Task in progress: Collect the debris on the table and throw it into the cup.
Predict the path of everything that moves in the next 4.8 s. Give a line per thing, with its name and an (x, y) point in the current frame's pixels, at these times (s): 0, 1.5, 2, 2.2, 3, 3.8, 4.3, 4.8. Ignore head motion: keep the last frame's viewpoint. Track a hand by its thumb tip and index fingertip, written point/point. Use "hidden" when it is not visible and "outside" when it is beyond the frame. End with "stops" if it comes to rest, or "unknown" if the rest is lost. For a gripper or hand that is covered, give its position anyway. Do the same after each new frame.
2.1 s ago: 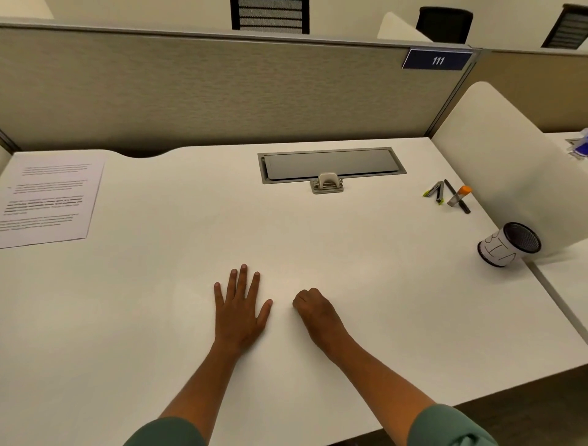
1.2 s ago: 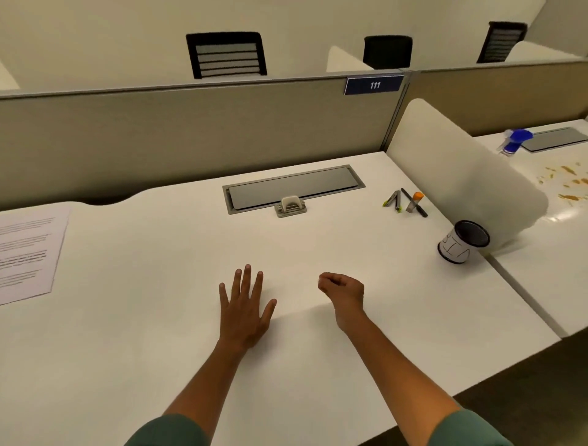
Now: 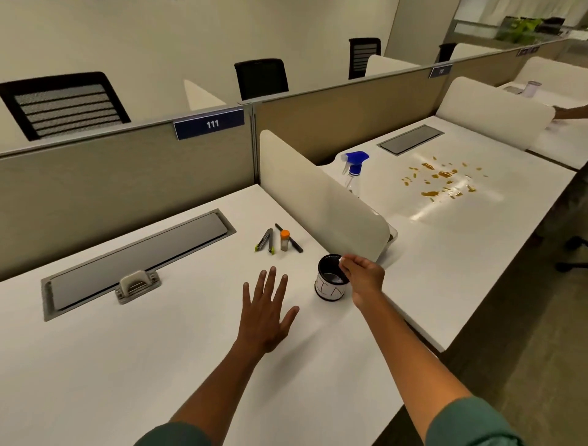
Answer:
left hand: (295, 305)/(283, 274) (241, 329)/(225, 295) (121, 400)/(101, 361) (74, 438)/(56, 399) outside outside outside outside
right hand: (340, 263)/(343, 259) (257, 301)/(267, 275) (165, 371)/(183, 321) (146, 395)/(167, 341) outside outside outside (136, 424)/(131, 418)

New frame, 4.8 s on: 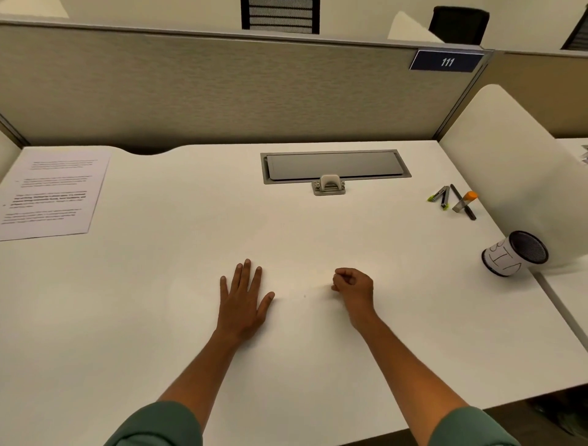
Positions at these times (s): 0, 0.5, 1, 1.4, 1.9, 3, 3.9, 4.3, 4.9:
small white paper scraps: hidden (332, 280) (340, 281) (345, 280) (362, 281) (557, 243) hidden hidden hidden
tiny white paper scrap: (296, 297) (296, 297) (309, 295) hidden hidden hidden hidden hidden hidden
left hand: (269, 291)/(257, 268) (298, 297)/(299, 285) (306, 293)/(305, 295) (295, 290)/(301, 295) (280, 264)/(287, 268) (516, 233)/(518, 235) (526, 242)/(522, 237) (527, 238)/(531, 214) (442, 241)/(431, 207)
right hand: (336, 280)/(335, 273) (333, 279)/(333, 276) (341, 279)/(341, 276) (346, 278)/(347, 275) (361, 277)/(362, 275) (557, 242)/(563, 238) (543, 241)/(541, 239) (542, 235)/(546, 230) (471, 236)/(491, 212)

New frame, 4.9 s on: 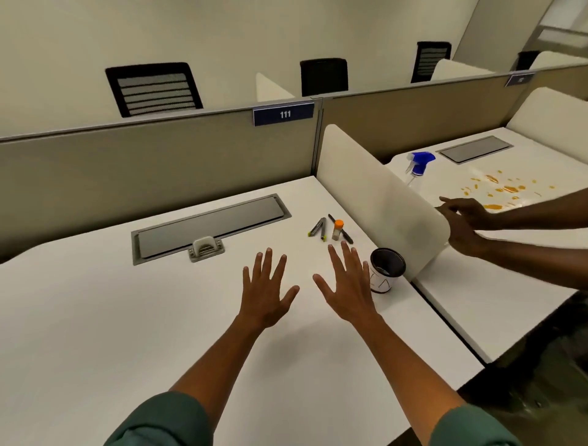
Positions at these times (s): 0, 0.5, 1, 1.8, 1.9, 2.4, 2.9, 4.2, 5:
left hand: (296, 285)/(282, 254) (202, 337)/(184, 307) (136, 391)/(125, 362) (137, 397)/(123, 368) (137, 397)/(123, 368) (138, 397)/(124, 368) (138, 396)/(123, 368) (332, 277)/(323, 249) (341, 269)/(332, 245)
right hand: (317, 275)/(332, 245) (219, 331)/(232, 296) (195, 378)/(202, 351) (164, 379)/(164, 384) (164, 377)/(165, 382) (185, 393)/(174, 395) (192, 345)/(187, 349) (388, 264)/(390, 267) (399, 247)/(394, 246)

